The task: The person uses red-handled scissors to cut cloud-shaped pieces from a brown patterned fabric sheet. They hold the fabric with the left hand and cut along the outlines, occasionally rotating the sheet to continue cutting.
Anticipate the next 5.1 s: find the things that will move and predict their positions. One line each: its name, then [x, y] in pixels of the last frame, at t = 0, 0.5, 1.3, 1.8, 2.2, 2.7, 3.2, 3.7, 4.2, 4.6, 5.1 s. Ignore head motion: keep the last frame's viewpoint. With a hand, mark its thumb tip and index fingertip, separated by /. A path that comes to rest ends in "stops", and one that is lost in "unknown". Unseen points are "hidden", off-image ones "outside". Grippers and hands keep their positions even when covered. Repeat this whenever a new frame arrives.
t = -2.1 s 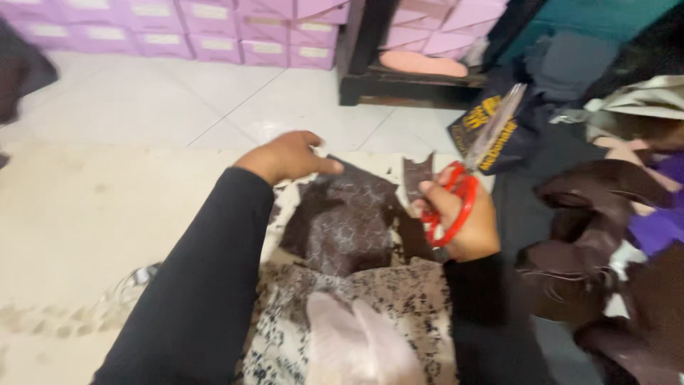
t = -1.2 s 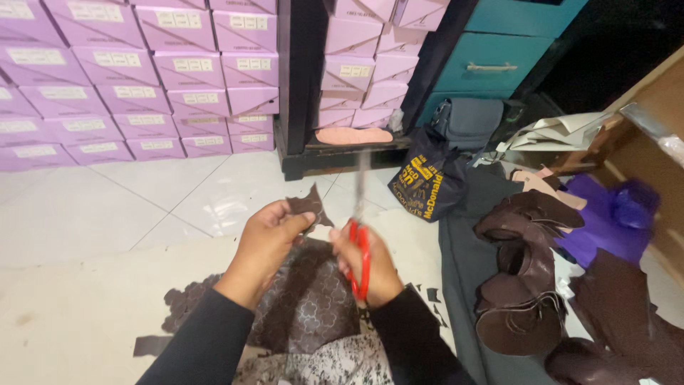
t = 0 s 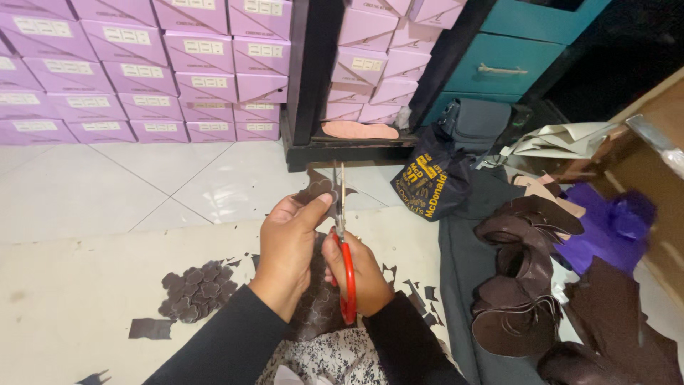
small brown patterned fabric piece: [321, 190] [315, 191] [301, 188] [303, 194] [304, 192] [304, 193] [316, 200] [325, 204] [331, 204] stops
left hand: [324, 196]/[322, 194] [319, 197]/[315, 199] [308, 195]/[306, 196] [309, 201]/[304, 187] [309, 198]/[303, 185] [309, 201]/[309, 190] [322, 207]/[322, 202] [327, 209]/[323, 209] [334, 205]/[329, 205] stops
right hand: [328, 241]/[323, 252] [327, 235]/[312, 246] [324, 243]/[333, 265] [329, 247]/[329, 267] [330, 245]/[333, 267] [333, 247]/[334, 268] [340, 245]/[341, 266] [342, 250]/[334, 266] [341, 238]/[339, 259] stops

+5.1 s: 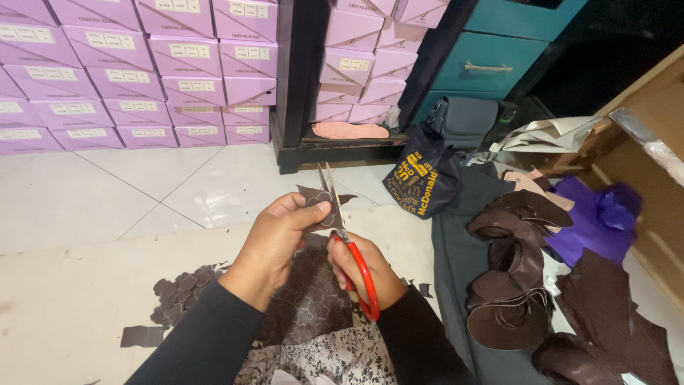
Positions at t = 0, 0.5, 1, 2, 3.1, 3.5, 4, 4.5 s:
red-handled scissors: [343, 236] [344, 235] [344, 236] [343, 239] [379, 217] [397, 216] [337, 237] [344, 235]
small brown patterned fabric piece: [323, 205] [322, 204] [322, 205] [320, 208] [329, 236] [343, 216] [313, 185] [323, 185]
left hand: [325, 205]/[321, 209] [325, 203]/[325, 203] [324, 204]/[323, 205] [321, 203]/[326, 206] [335, 253]/[332, 208] [341, 230]/[342, 234] [314, 196]/[319, 202] [325, 195]/[331, 203]
right hand: [336, 241]/[334, 263] [339, 241]/[340, 265] [338, 240]/[340, 265] [333, 250]/[332, 259] [346, 239]/[355, 238] [362, 225]/[370, 224] [324, 246]/[320, 256] [338, 237]/[326, 255]

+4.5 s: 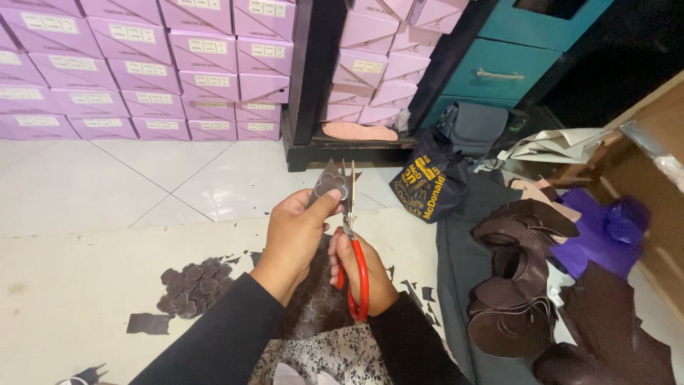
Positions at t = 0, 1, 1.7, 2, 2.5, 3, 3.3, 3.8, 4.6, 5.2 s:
red-handled scissors: [349, 234] [347, 235] [350, 234] [347, 234] [344, 241] [343, 239] [339, 240] [338, 245] [344, 242] [345, 238]
small brown patterned fabric piece: [331, 184] [331, 184] [330, 185] [328, 185] [323, 188] [319, 188] [313, 194] [312, 195] [323, 199] [328, 198]
left hand: [333, 193]/[338, 202] [333, 195]/[337, 202] [334, 195]/[338, 197] [333, 194]/[337, 198] [326, 197]/[327, 202] [322, 199]/[325, 199] [316, 202]/[320, 203] [309, 197]/[315, 199] [324, 207]/[325, 208] [329, 202]/[328, 204]
right hand: [344, 236]/[331, 254] [339, 237]/[330, 250] [344, 235]/[334, 257] [341, 234]/[333, 259] [335, 242]/[329, 261] [334, 243]/[334, 264] [333, 247]/[333, 266] [329, 251]/[333, 269] [337, 245]/[332, 268] [339, 239]/[333, 262]

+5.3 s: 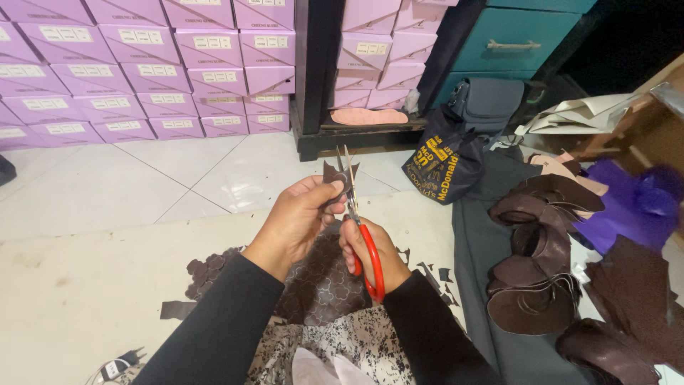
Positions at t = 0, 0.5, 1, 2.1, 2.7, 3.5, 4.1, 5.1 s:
small brown patterned fabric piece: [338, 180] [338, 180] [329, 181] [325, 184] [324, 181] stops
left hand: [336, 185]/[337, 188] [337, 185]/[339, 187] [328, 185]/[329, 188] [328, 185]/[330, 192] [330, 190]/[329, 186] [329, 185]/[326, 174] [334, 187]/[330, 178] [329, 189]/[329, 181]

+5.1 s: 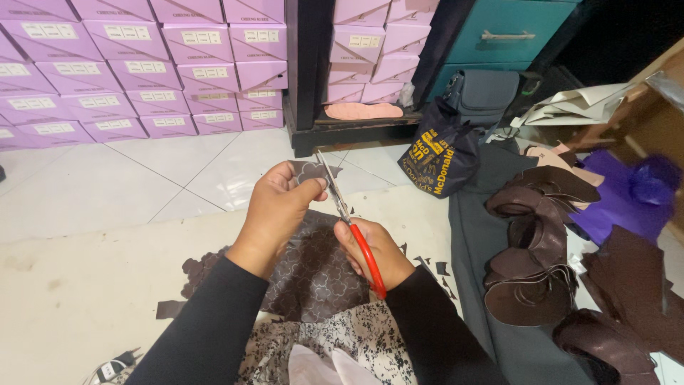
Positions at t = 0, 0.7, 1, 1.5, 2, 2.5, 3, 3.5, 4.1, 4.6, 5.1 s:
small brown patterned fabric piece: [312, 173] [308, 171] [310, 174] [315, 177] [322, 182] [325, 185] [317, 184] [316, 188] [309, 187] [308, 185] [305, 182]
left hand: [320, 183]/[320, 175] [315, 181]/[309, 167] [315, 187]/[308, 172] [317, 181]/[316, 176] [325, 184]/[325, 183] [331, 185]/[326, 186] [323, 184]/[321, 181] [323, 185]/[325, 187] [320, 184]/[321, 187] stops

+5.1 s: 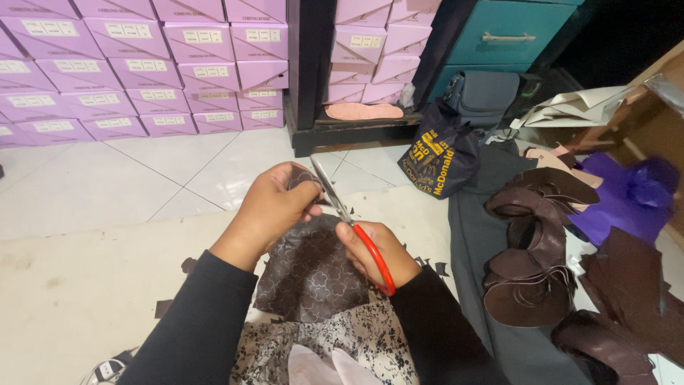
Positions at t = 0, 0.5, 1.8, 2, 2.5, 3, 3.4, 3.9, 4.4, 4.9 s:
small brown patterned fabric piece: [306, 182] [312, 176] [311, 184] [311, 184] [313, 187] [323, 184] [326, 183] [331, 183] [325, 175] [322, 188]
left hand: [317, 186]/[318, 187] [324, 187]/[325, 194] [318, 197]/[318, 205] [317, 195]/[318, 204] [313, 188]/[312, 193] [326, 191]/[324, 189] [326, 189]/[327, 193] [335, 186]/[330, 190] [325, 182]/[322, 183] [320, 183]/[320, 189]
right hand: [341, 225]/[353, 252] [342, 229]/[344, 251] [340, 236]/[349, 259] [340, 236]/[351, 261] [339, 239]/[344, 257] [348, 229]/[348, 253] [349, 228]/[349, 254] [345, 225]/[347, 248] [349, 220]/[353, 247] [342, 232]/[344, 253]

